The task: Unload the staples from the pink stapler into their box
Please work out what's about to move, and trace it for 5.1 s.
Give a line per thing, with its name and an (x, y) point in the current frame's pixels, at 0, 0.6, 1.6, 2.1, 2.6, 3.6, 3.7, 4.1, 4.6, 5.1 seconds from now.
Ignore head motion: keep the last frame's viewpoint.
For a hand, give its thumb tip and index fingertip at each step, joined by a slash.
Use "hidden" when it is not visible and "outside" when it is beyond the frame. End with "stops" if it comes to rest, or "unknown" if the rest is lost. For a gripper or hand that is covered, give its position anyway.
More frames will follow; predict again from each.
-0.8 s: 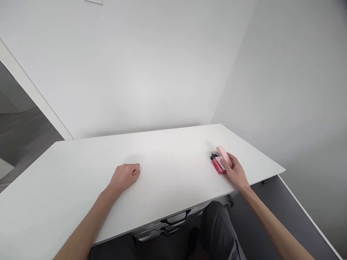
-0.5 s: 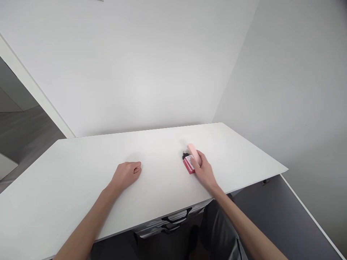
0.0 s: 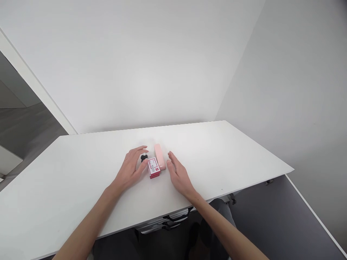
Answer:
black binder clips: (144, 157) (134, 156) (102, 157) stops
red and white staple box: (153, 165) (153, 165) (132, 161) (108, 171) stops
red and white staple box: (155, 174) (155, 174) (134, 169) (83, 174) (87, 165) (95, 165) stops
red and white staple box: (155, 177) (155, 177) (135, 171) (85, 180) (87, 181) (85, 179) stops
left hand: (146, 160)/(149, 153) (137, 156)/(138, 153) (140, 169)/(132, 152) (96, 175)/(87, 168) (90, 166)/(86, 157) (89, 174)/(91, 158) (97, 173)/(100, 159) (142, 161)/(148, 155) (153, 158)/(155, 156) (160, 160)/(160, 161)

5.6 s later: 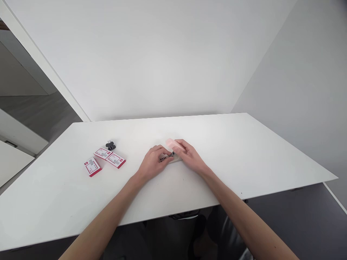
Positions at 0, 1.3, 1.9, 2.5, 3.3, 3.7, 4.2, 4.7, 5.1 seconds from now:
pink stapler: (173, 149) (173, 150) (172, 151) (173, 157) (174, 158) (175, 152) (174, 149) (175, 145) (172, 142)
left hand: (173, 157)/(171, 158) (173, 157)/(171, 158) (171, 157)/(170, 159) (172, 158)/(173, 162) (172, 158)/(172, 161) (155, 143)/(153, 146) stops
right hand: (175, 147)/(171, 145) (173, 152)/(170, 148) (173, 154)/(170, 151) (177, 148)/(171, 149) (179, 150)/(171, 151) (178, 147)/(173, 145) (177, 147)/(175, 146) (175, 148)/(175, 144) (176, 149)/(176, 134)

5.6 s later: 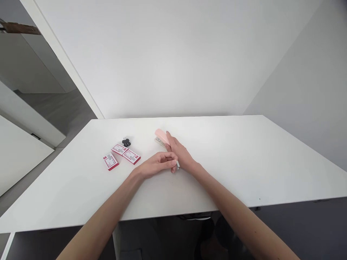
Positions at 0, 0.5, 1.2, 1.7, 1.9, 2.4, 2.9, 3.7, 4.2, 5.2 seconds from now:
pink stapler: (162, 137) (144, 139) stops
red and white staple box: (131, 156) (131, 156) (131, 156) (136, 163) (139, 170) (173, 168) (202, 160) (197, 151) (199, 154) (195, 162)
strip of metal staples: (178, 165) (169, 144) (177, 149) (203, 176) (201, 178) (200, 180) (211, 167) (217, 162) (220, 164) (214, 162)
left hand: (178, 163)/(176, 168) (167, 145)/(166, 152) (166, 154)/(166, 152) (137, 173)/(139, 164) (141, 180)/(142, 167) (182, 182)/(171, 161) (209, 174)/(202, 150) (197, 155)/(190, 144) (200, 159)/(196, 149) (197, 150)/(202, 161)
right hand: (165, 145)/(165, 131) (174, 135)/(166, 140) (179, 150)/(178, 152) (207, 177)/(206, 180) (206, 180)/(204, 181) (204, 182)/(201, 181) (215, 168)/(208, 170) (220, 163)/(212, 163) (224, 163)/(215, 164) (217, 160)/(213, 161)

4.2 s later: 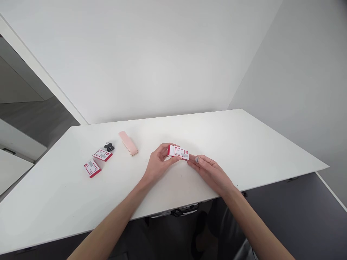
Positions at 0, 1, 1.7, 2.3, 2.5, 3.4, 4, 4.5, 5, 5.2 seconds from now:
red and white staple box: (179, 152) (177, 160) (170, 156) (177, 164) (179, 167) (178, 165) (178, 165) (178, 165) stops
strip of metal staples: (197, 160) (193, 158) (181, 157) (184, 159) (182, 158) (184, 155) hidden hidden hidden hidden
left hand: (180, 157)/(176, 148) (176, 149)/(184, 158) (169, 145)/(177, 145) (177, 151)/(184, 164) (180, 153)/(187, 168) (179, 153)/(184, 166) (178, 152)/(183, 166) (179, 152)/(184, 165) (182, 155)/(182, 168) (182, 155)/(183, 167)
right hand: (199, 158)/(193, 161) (195, 157)/(193, 158) (181, 159)/(180, 159) (187, 157)/(183, 158) (185, 158)/(181, 157) (187, 155)/(183, 156) (188, 154)/(182, 151) (190, 152)/(184, 151) (187, 155)/(184, 155) (187, 155)/(184, 156)

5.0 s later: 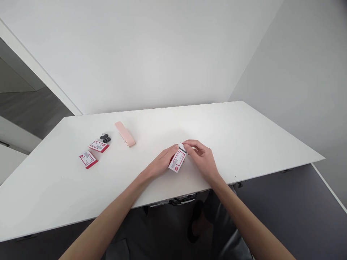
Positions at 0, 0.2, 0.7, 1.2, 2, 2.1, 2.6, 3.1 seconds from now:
red and white staple box: (177, 159) (177, 158) (176, 159) (176, 157) (161, 151) (149, 153) (107, 158) (107, 158)
left hand: (180, 146)/(180, 159) (180, 146)/(181, 159) (178, 145)/(183, 145) (176, 143)/(177, 148) (156, 138)/(157, 139) (144, 142)/(142, 140) (98, 152)/(97, 146) (106, 165)/(113, 156)
right hand: (186, 146)/(182, 147) (185, 147)/(182, 147) (184, 148)/(181, 149) (184, 147)/(180, 150) (184, 148)/(181, 147) (184, 149)/(181, 148) (183, 152)/(180, 151) (182, 152)/(179, 153)

